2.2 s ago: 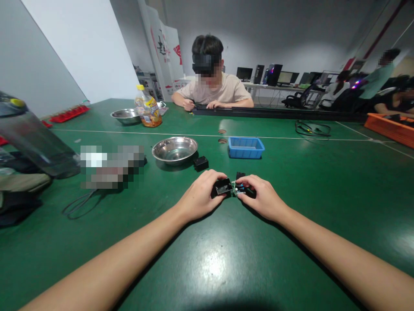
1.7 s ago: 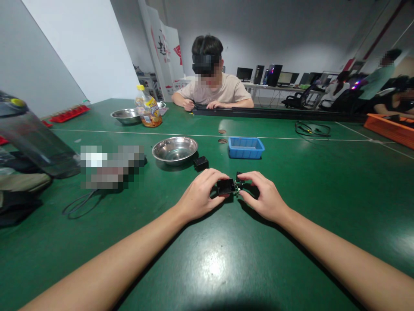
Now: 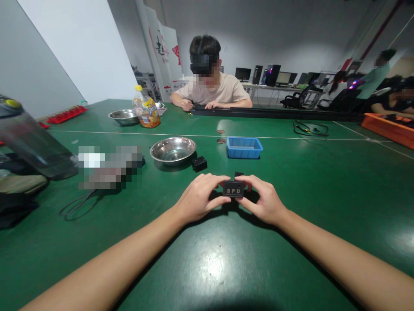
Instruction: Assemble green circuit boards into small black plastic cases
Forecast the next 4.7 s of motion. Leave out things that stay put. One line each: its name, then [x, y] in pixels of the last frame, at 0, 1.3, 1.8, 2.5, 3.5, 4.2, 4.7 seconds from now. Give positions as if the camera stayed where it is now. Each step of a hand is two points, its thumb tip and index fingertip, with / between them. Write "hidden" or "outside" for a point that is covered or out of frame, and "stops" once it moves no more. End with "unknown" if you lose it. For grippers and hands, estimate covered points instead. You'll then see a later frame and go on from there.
black plastic case marked SPD: [234, 189] [222, 194] [225, 194] [219, 198] hidden [227, 192] [225, 194]
green circuit board: hidden [236, 193] [241, 183] [233, 192] [235, 192] [240, 185] [236, 190]
left hand: [231, 199]/[230, 181] [218, 202]/[226, 189] [226, 203]/[230, 188] [231, 200]/[229, 196] [227, 193]/[227, 194] [223, 198]/[227, 190] [222, 197]/[229, 187]
right hand: [237, 198]/[234, 181] [237, 198]/[229, 188] [242, 186]/[238, 181] [236, 200]/[233, 194] [236, 200]/[232, 190] [241, 192]/[238, 182] [238, 197]/[234, 186]

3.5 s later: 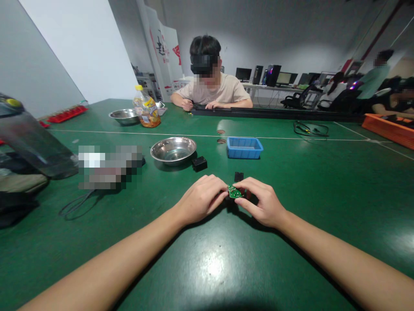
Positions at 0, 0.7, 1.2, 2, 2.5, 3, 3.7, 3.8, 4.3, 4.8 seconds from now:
left hand: [227, 193]/[227, 195] [223, 198]/[226, 191] [222, 197]/[228, 187] [224, 198]/[229, 187] [224, 198]/[229, 188] [224, 199]/[229, 188] [226, 197]/[229, 185] [228, 197]/[230, 184] [229, 203]/[233, 184] [232, 206]/[233, 184]
right hand: [236, 200]/[231, 190] [241, 193]/[238, 182] [238, 197]/[234, 186] [235, 196]/[231, 192] [235, 195]/[234, 195] [235, 195]/[235, 197] [236, 193]/[234, 193] [236, 194]/[231, 192] [237, 195]/[237, 198] [239, 194]/[236, 194]

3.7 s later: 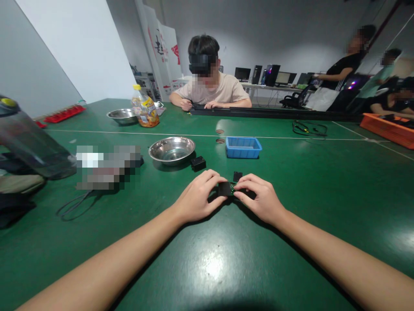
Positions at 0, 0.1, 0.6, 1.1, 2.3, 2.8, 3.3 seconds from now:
black plastic case marked SPD: [224, 189] [226, 189] [226, 194] [227, 195] [215, 196] [216, 191] [222, 187]
green circuit board: [232, 188] hidden hidden hidden [220, 194] [222, 190] [224, 184]
left hand: [225, 196]/[228, 185] [226, 197]/[228, 184] [228, 203]/[231, 183] [230, 205]/[231, 183] [227, 199]/[226, 194] [224, 195]/[223, 190] [221, 191]/[227, 182]
right hand: [235, 192]/[233, 192] [234, 193]/[230, 192] [235, 195]/[235, 198] [237, 194]/[235, 194] [231, 205]/[222, 196] [237, 193]/[233, 184] [240, 186]/[240, 179]

